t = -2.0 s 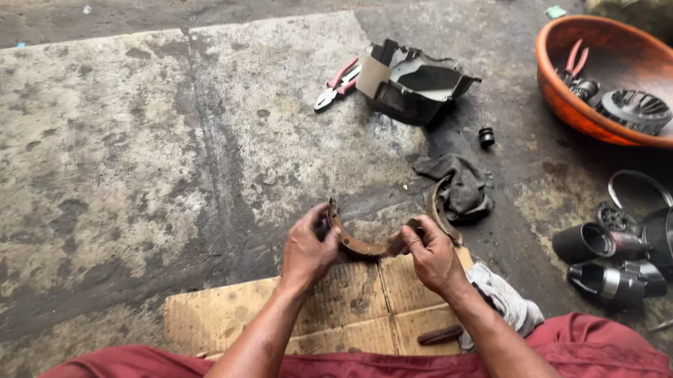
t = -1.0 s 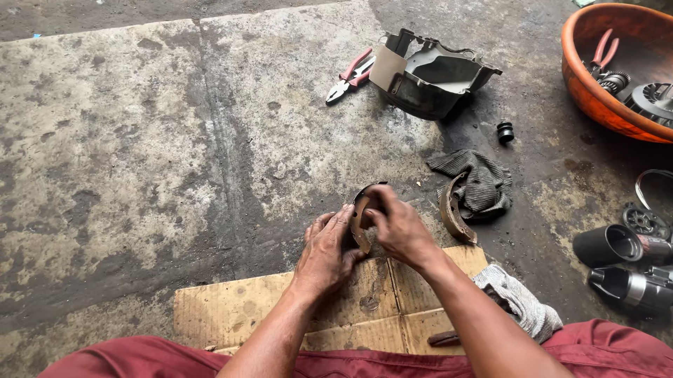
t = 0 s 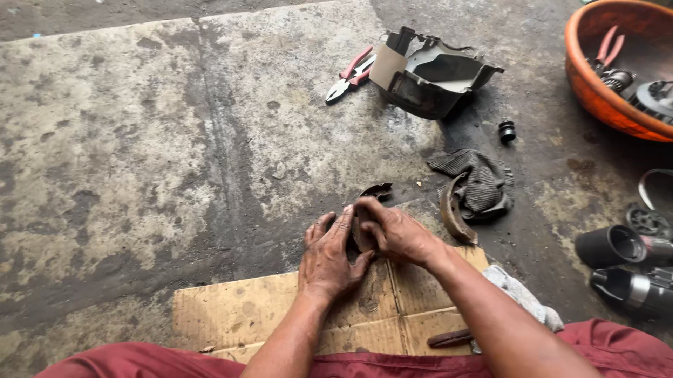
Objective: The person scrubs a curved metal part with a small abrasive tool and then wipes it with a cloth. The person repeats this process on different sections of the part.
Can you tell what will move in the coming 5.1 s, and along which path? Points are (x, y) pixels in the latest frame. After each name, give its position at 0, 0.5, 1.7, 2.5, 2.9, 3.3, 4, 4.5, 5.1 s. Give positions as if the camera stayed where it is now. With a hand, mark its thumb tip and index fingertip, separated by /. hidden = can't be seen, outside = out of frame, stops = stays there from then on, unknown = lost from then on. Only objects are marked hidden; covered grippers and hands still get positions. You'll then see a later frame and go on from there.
small piece of sandpaper: (364, 215) (367, 218) (364, 230) (366, 230) (364, 229) (370, 207) (367, 210) (374, 202) (376, 192)
right hand: (367, 224)/(360, 203) (369, 226)/(359, 207) (372, 232)/(368, 225) (374, 224)/(366, 218) (373, 222)/(364, 216) (380, 220)/(373, 206) (371, 212)/(368, 205) (379, 208)/(377, 211) (384, 212)/(377, 210)

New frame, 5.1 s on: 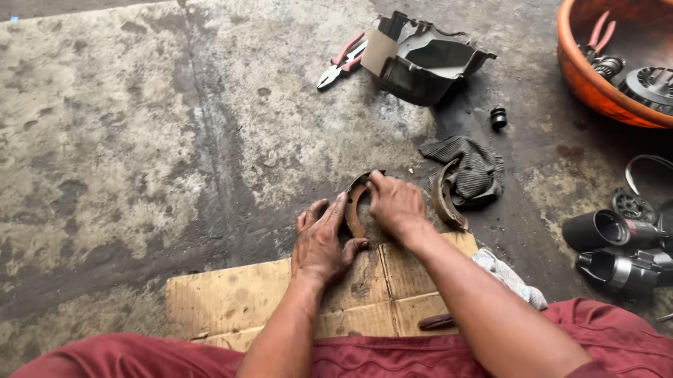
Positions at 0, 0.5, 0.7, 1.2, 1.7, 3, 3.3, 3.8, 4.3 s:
small piece of sandpaper: (370, 182) hidden hidden hidden (357, 197) (363, 218) (365, 216) (365, 234) (355, 205)
right hand: (378, 202)/(372, 200) (369, 197)/(368, 195) (376, 202)/(370, 194) (365, 214)/(363, 203) (365, 211)/(366, 209) (368, 228)/(373, 229) (363, 219)/(374, 225) (368, 231)/(369, 224) (360, 225)/(365, 220)

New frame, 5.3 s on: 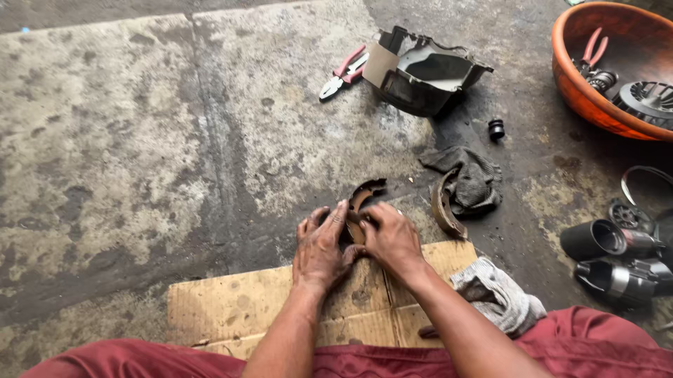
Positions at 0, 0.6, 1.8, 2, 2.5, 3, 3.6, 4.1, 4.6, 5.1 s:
small piece of sandpaper: (357, 217) (373, 241) (361, 223) (353, 204) (363, 239) (352, 208) (363, 224) (362, 238) (356, 211) (368, 237)

